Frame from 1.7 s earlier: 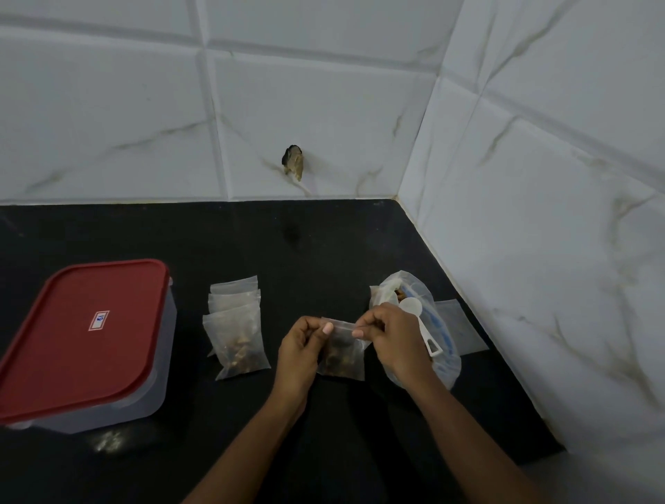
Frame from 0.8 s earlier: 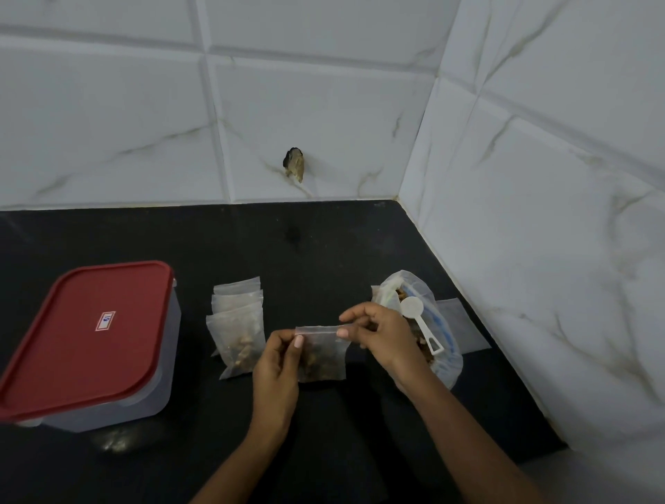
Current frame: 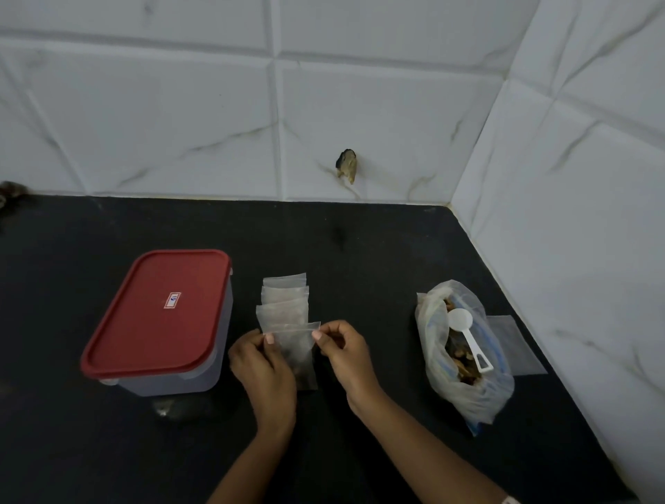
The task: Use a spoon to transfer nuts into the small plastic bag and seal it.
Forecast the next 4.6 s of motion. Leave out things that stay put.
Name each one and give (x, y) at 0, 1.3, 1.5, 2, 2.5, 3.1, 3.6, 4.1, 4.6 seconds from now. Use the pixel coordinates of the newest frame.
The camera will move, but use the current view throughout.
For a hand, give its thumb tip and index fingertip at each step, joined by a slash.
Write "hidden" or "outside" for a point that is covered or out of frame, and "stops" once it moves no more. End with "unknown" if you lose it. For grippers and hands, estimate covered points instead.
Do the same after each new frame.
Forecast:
small clear zip bag: (296, 356) (284, 344) stops
small clear zip bag: (514, 345) (514, 345) (514, 345) (514, 345) (515, 327) (528, 293) (480, 317) (459, 324) (436, 336)
left hand: (268, 333)/(272, 335) (326, 299)/(304, 265) (382, 297)/(358, 256) (499, 327)/(490, 307) (514, 350)/(501, 334) (498, 282)/(486, 274) (457, 298)/(465, 303) (469, 360)/(451, 296) (456, 359)/(444, 314)
right hand: (313, 333)/(312, 333) (356, 301)/(347, 281) (410, 293)/(405, 272) (515, 322)/(516, 304) (523, 346)/(521, 324) (542, 313)/(554, 288) (492, 311)/(499, 300) (464, 316)/(470, 308) (443, 308)/(447, 290)

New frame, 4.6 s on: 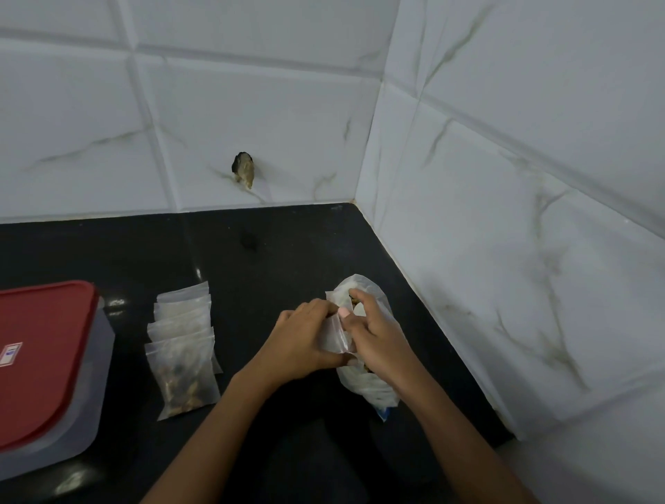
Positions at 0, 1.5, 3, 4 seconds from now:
small clear zip bag: (335, 335) (322, 365) (330, 345) (325, 356)
white plastic spoon: hidden (365, 355) (347, 331) (380, 340)
left hand: (358, 353)/(346, 310) (333, 342)/(319, 326) (365, 346)/(349, 318) (344, 343)/(324, 318)
right hand: (341, 306)/(346, 286) (372, 358)/(366, 349) (370, 329)/(354, 325) (389, 342)/(385, 329)

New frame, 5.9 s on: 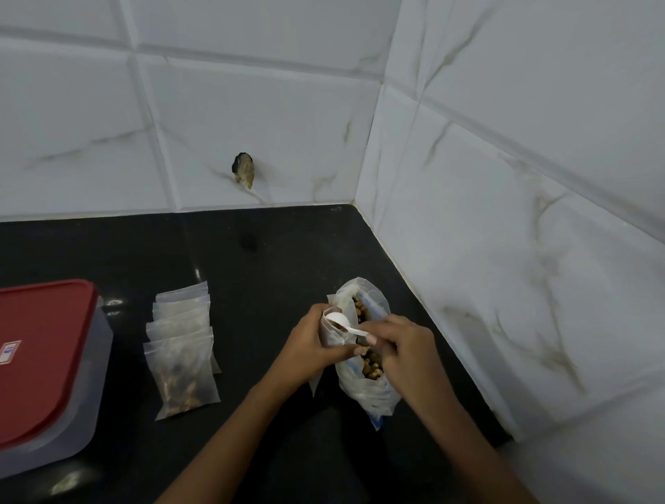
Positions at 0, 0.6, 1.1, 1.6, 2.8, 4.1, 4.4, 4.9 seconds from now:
small clear zip bag: (328, 341) (327, 337) (319, 329) (315, 327) (321, 314) (329, 317) (330, 319) (328, 323)
white plastic spoon: (349, 328) (381, 313) (372, 316) (365, 317) (363, 321) (366, 307) (348, 310) (342, 316)
left hand: (363, 347)/(346, 313) (356, 334)/(333, 303) (336, 316)/(322, 296) (330, 318)/(323, 297) (336, 312)/(331, 286) (356, 322)/(343, 291) stops
right hand: (370, 332)/(354, 323) (395, 321)/(384, 310) (376, 315)/(374, 312) (372, 320)/(364, 309) (369, 329)/(363, 333) (384, 319)/(366, 312) (364, 315)/(351, 303) (349, 358)/(350, 319)

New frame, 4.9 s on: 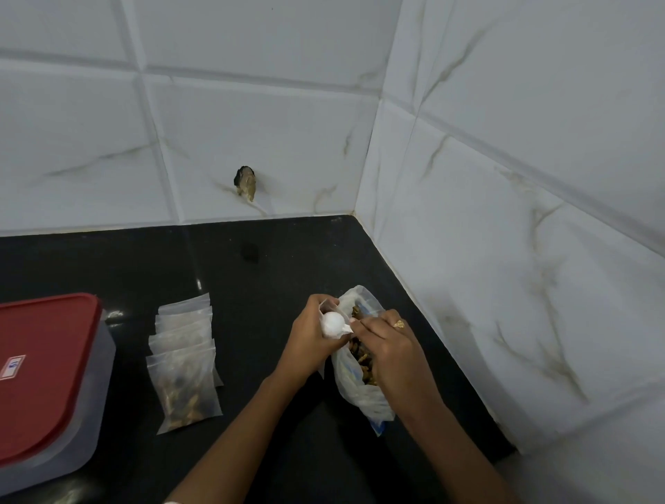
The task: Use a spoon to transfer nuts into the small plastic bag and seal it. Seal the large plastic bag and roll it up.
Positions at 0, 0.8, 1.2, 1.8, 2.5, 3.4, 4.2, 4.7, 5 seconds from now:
small clear zip bag: (329, 334) (329, 333) (324, 333) (308, 346) (301, 352) (276, 374) (180, 422) (178, 410) (177, 411)
white plastic spoon: (343, 327) (373, 330) hidden hidden hidden (348, 343) (348, 343) (348, 343) (353, 335)
left hand: (356, 330)/(339, 301) (359, 335)/(333, 301) (348, 334)/(320, 303) (291, 321)/(298, 323) (290, 330)/(294, 323) (268, 352)/(279, 349) (158, 398)/(171, 389) (157, 386)/(121, 374) (277, 352)/(281, 325)
right hand: (351, 369)/(352, 330) (381, 333)/(377, 327) (344, 323)/(348, 310) (329, 324)/(331, 306) (318, 326)/(315, 331) (286, 344)/(286, 343) (210, 384)/(211, 379) (220, 366)/(216, 364) (319, 318)/(310, 321)

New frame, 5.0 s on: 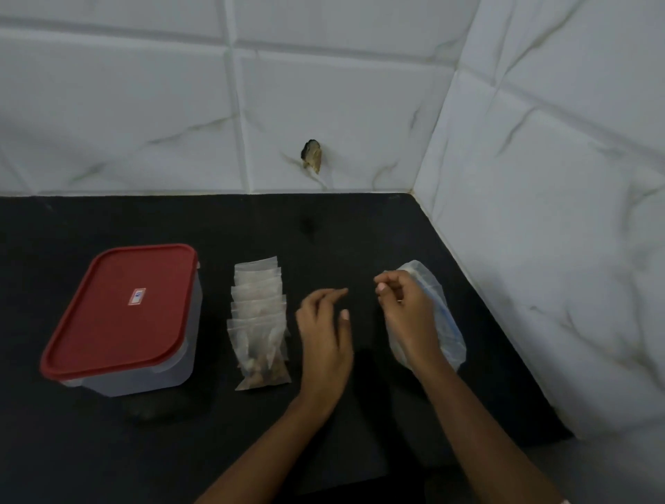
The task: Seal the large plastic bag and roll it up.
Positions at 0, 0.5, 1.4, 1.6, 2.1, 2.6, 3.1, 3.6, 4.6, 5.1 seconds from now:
white plastic spoon: (417, 303) (424, 295) (486, 308) (483, 315) (490, 311) (480, 310) stops
large zip bag of nuts with blue seal: (431, 319) (431, 319) (431, 319) (431, 319) (431, 319) (410, 321) (382, 294) (376, 287) (380, 253) (379, 256)
left hand: (345, 310)/(349, 287) (419, 293)/(423, 288) (471, 311)/(477, 295) (476, 320)/(476, 301) (447, 268)/(457, 257) (396, 277)/(393, 266) (345, 244)/(346, 244) (332, 262)/(339, 259) (312, 208)/(324, 209) (438, 229)/(440, 198)
right hand: (381, 286)/(373, 287) (417, 315)/(421, 301) (485, 329)/(473, 312) (480, 335)/(470, 319) (475, 333)/(471, 332) (437, 333)/(433, 326) (419, 316)/(412, 307) (419, 300)/(420, 291) (463, 231)/(458, 212) (441, 210)/(448, 190)

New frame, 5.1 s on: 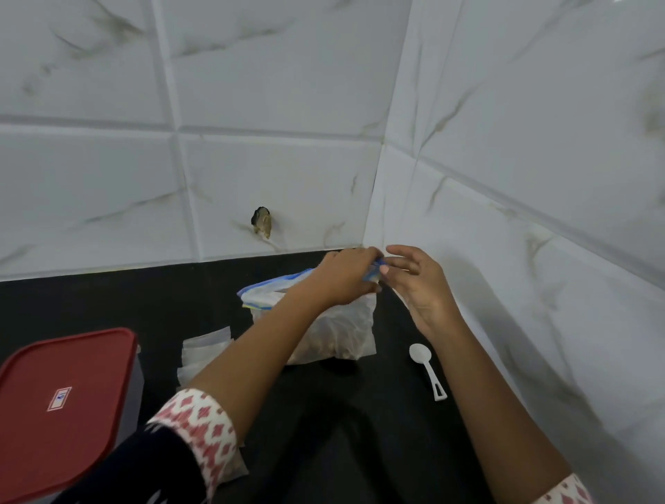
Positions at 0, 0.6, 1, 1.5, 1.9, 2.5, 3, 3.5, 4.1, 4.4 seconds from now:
large zip bag of nuts with blue seal: (327, 320) (327, 310) (330, 302) (333, 306) (331, 305) (325, 313) (329, 300) (336, 295) (337, 270) (333, 264)
left hand: (382, 287)/(381, 257) (365, 258)/(358, 252) (354, 222)/(372, 225) (377, 233)/(365, 226) (268, 273)/(276, 293) (274, 262)/(281, 269) (295, 331)/(290, 316) (305, 228)/(301, 231) (272, 213)/(276, 210) (274, 202)/(270, 196)
right hand: (381, 269)/(386, 250) (367, 349)/(358, 336) (379, 356)/(374, 357) (364, 268)/(366, 255) (373, 263)/(385, 235) (281, 295)/(277, 257) (284, 235)/(290, 233) (300, 222)/(293, 209) (384, 215)/(377, 212) (376, 197)/(374, 198)

